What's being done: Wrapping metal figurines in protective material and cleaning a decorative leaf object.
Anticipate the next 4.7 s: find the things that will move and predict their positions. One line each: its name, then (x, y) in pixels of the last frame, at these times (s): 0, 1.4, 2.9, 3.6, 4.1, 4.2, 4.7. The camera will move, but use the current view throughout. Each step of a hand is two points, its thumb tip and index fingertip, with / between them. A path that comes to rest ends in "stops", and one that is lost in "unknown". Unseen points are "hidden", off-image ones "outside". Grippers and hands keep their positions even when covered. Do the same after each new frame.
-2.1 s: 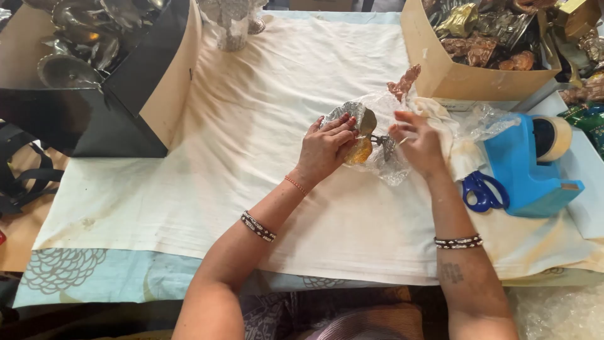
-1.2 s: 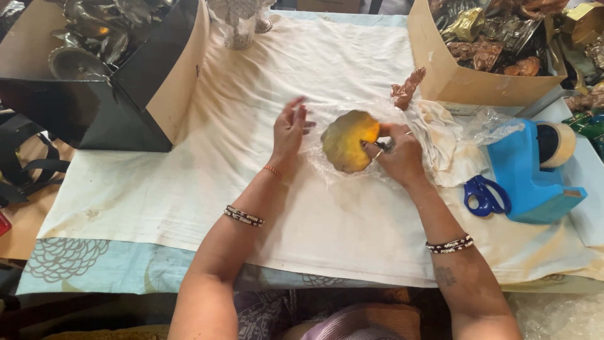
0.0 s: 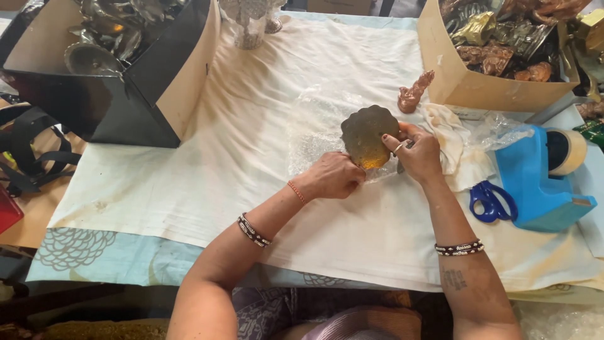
metal leaf figurine on a round base: (371, 137) (361, 145) (363, 154) (355, 145) (353, 146) (354, 145) (362, 151)
clear plastic wrap sheet: (326, 134) (338, 140) (350, 137) (348, 140) (342, 139) (345, 137) (362, 139)
left hand: (353, 183)/(355, 187) (338, 96)/(333, 77) (371, 114)/(366, 144) (343, 89)/(339, 98) (344, 88)/(329, 96) (352, 87)/(343, 94) (367, 145)/(372, 135)
right hand: (388, 137)/(392, 127) (374, 145)/(383, 129) (383, 144)/(375, 125) (362, 152)/(368, 135) (363, 155)/(367, 141) (363, 154)/(368, 139) (367, 152)/(373, 133)

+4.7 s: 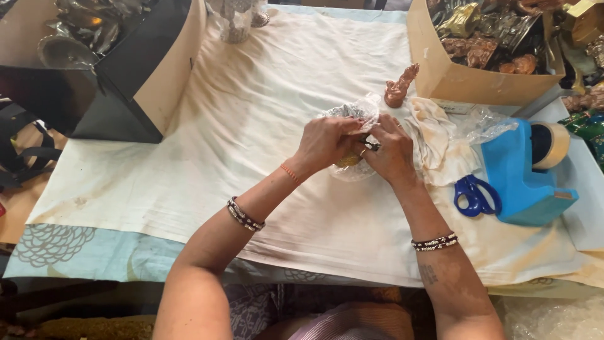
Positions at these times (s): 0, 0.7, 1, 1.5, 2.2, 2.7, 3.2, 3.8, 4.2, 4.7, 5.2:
metal leaf figurine on a round base: (351, 144) (346, 145) (345, 141) (351, 139) (351, 131) (346, 133) (354, 137) (352, 136) (354, 136) (354, 131) (356, 124)
clear plastic wrap sheet: (352, 132) (344, 136) (343, 134) (350, 138) (351, 130) (347, 131) (362, 133) (366, 128) (369, 128) (358, 128) (356, 120)
left hand: (355, 137)/(361, 127) (337, 156)/(352, 152) (340, 169)/(355, 159) (351, 138)/(353, 108) (352, 136)/(355, 117) (346, 135)/(354, 119) (350, 152)/(353, 126) (345, 152)/(353, 129) (350, 151)/(356, 128) (353, 141)/(349, 124) (348, 140)/(352, 106)
right hand: (356, 145)/(362, 126) (356, 152)/(351, 127) (361, 149)/(353, 123) (361, 148)/(358, 120) (342, 174)/(349, 166) (353, 135)/(357, 134) (414, 107)/(414, 107) (402, 115)/(402, 114) (409, 109)/(410, 107) (378, 123)/(387, 122) (351, 148)/(351, 135)

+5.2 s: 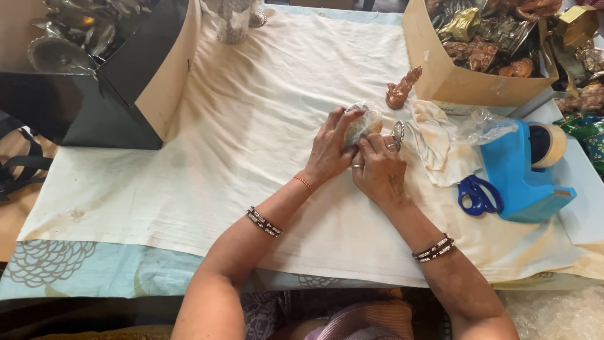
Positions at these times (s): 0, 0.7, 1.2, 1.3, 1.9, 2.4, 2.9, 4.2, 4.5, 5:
left hand: (357, 144)/(361, 110) (353, 149)/(359, 140) (358, 144)/(352, 133) (358, 143)/(351, 119) (362, 133)/(342, 109) (336, 110)/(339, 109) (344, 120)/(339, 118) (349, 124)/(340, 122) stops
right hand: (361, 153)/(360, 139) (366, 143)/(382, 113) (360, 148)/(382, 119) (360, 148)/(383, 120) (363, 140)/(389, 123) (363, 137)/(381, 134) (353, 140)/(380, 133) (358, 141)/(371, 116) (353, 147)/(368, 122) (574, 157)/(574, 155)

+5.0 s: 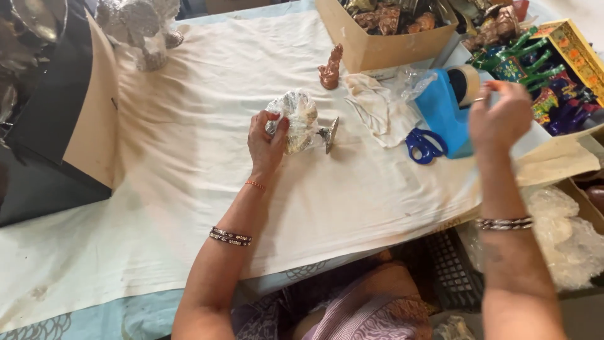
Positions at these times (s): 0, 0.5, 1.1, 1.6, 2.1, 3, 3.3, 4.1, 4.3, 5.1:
strip of clear tape: hidden hidden (503, 123) (494, 134) (498, 133) (287, 109) (286, 109) (292, 113) (296, 115) hidden
left hand: (286, 119)/(279, 120) (288, 117)/(280, 119) (288, 116)/(280, 117) (288, 116)/(281, 117) (289, 116)/(282, 115) (289, 113)/(278, 109) (290, 115)/(281, 92) (285, 119)/(286, 98) stops
right hand: (486, 91)/(486, 90) (481, 98)/(481, 103) (521, 120)/(518, 118) (503, 135)/(499, 134) (502, 139)/(499, 143) (286, 105)/(296, 116) (286, 107)/(297, 117) (291, 116)/(308, 127) (294, 122)/(320, 110) (327, 110)/(332, 108)

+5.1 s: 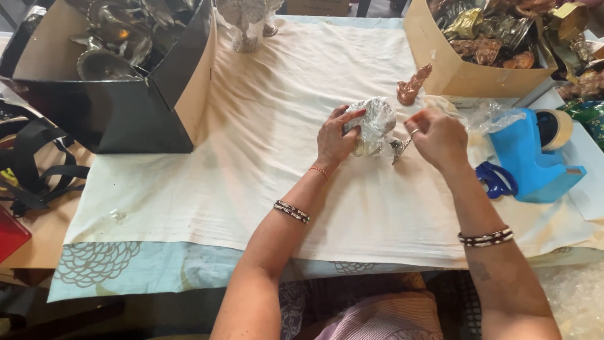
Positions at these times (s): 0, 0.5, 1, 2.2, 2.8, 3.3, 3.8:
metal leaf figurine on a round base: (374, 128) (371, 126) (395, 119) (394, 118) (393, 120) (386, 127) (367, 113)
clear plastic wrap sheet: (372, 125) (371, 123) (396, 116) (395, 113) (395, 114) (387, 122) (369, 107)
left hand: (357, 128)/(363, 109) (357, 130)/(363, 111) (361, 116)/(342, 88) (376, 142)/(357, 111) (387, 156)/(359, 120) (384, 160)/(369, 147) (365, 142)/(350, 133)
right hand: (401, 131)/(406, 129) (358, 165)/(371, 125) (409, 137)/(408, 112) (408, 124)/(394, 120) (408, 126)/(401, 117) (406, 130)/(402, 116) (389, 141)/(385, 134)

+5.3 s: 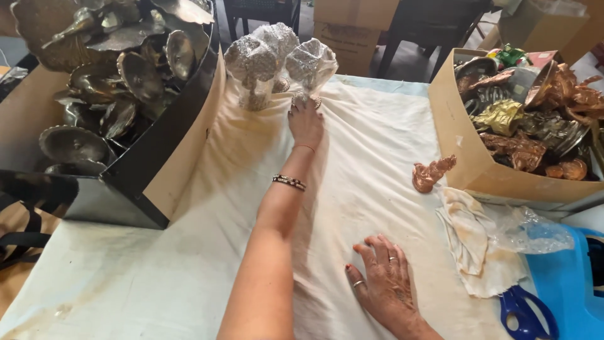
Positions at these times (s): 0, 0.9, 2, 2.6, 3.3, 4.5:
white cleaning rag: (477, 243) (477, 243) (477, 243) (477, 243) (477, 243) (372, 260)
left hand: (320, 113)/(310, 101) (329, 111)/(309, 92) (339, 197)/(334, 172) outside (319, 218)/(310, 189) (342, 256)/(360, 237)
right hand: (351, 269)/(358, 247) (353, 266)/(359, 245) (357, 268)/(366, 250) (356, 267)/(365, 253) (361, 269)/(370, 258) (370, 292)/(367, 271)

